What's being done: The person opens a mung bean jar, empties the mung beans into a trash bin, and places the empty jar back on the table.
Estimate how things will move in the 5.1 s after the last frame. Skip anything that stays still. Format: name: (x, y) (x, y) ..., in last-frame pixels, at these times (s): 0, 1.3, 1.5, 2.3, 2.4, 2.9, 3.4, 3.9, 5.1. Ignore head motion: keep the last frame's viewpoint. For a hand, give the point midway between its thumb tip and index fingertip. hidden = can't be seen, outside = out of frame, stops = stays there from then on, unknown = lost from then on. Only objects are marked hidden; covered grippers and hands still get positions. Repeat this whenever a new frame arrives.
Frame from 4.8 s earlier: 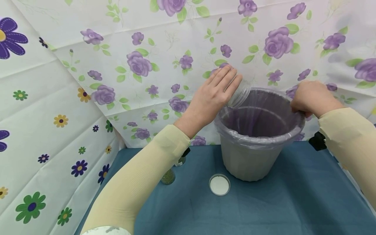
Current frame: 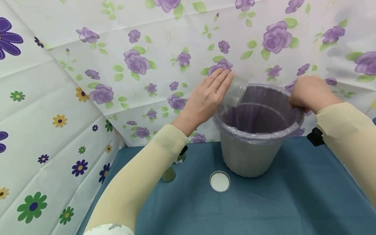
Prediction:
wide clear plastic jar: (231, 89) (231, 92) (232, 95) (230, 88) (229, 88) (228, 92) (217, 90) (195, 101) (195, 144)
left hand: (225, 83) (225, 85) (227, 86) (222, 92) (221, 92) (222, 85) (211, 91) (194, 102) (194, 145)

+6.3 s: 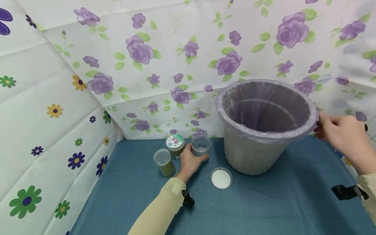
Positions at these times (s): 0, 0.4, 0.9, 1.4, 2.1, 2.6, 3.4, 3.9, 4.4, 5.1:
narrow clear jar of mung beans: (165, 163) (165, 163) (165, 163) (165, 163) (165, 163) (165, 163) (165, 163) (164, 163) (180, 170) (210, 186)
small clear jar lid: (162, 156) (162, 156) (162, 156) (162, 156) (162, 156) (162, 156) (162, 156) (162, 156) (181, 163) (220, 182)
left hand: (199, 148) (198, 149) (194, 150) (190, 158) (186, 168) (178, 171) (160, 160) (165, 161) (180, 167) (210, 181)
right hand: (312, 123) (308, 135) (292, 153) (260, 173) (238, 180) (237, 177) (237, 176) (236, 177) (232, 175) (216, 174)

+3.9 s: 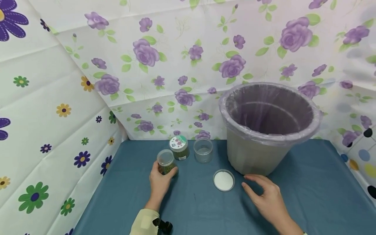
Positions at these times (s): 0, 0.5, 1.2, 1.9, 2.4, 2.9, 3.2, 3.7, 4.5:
narrow clear jar of mung beans: (167, 163) (183, 171) (213, 186) (214, 185) (213, 186) (210, 189) (211, 185) stops
small clear jar lid: (165, 157) (184, 163) (223, 183) (227, 181) (226, 182) (224, 184) (225, 181) stops
left hand: (168, 161) (183, 168) (212, 182) (211, 181) (211, 183) (210, 186) (208, 182) (210, 185) (207, 181)
right hand: (239, 178) (234, 177) (219, 175) (220, 175) (218, 177) (215, 182) (216, 177) (217, 180) (216, 176)

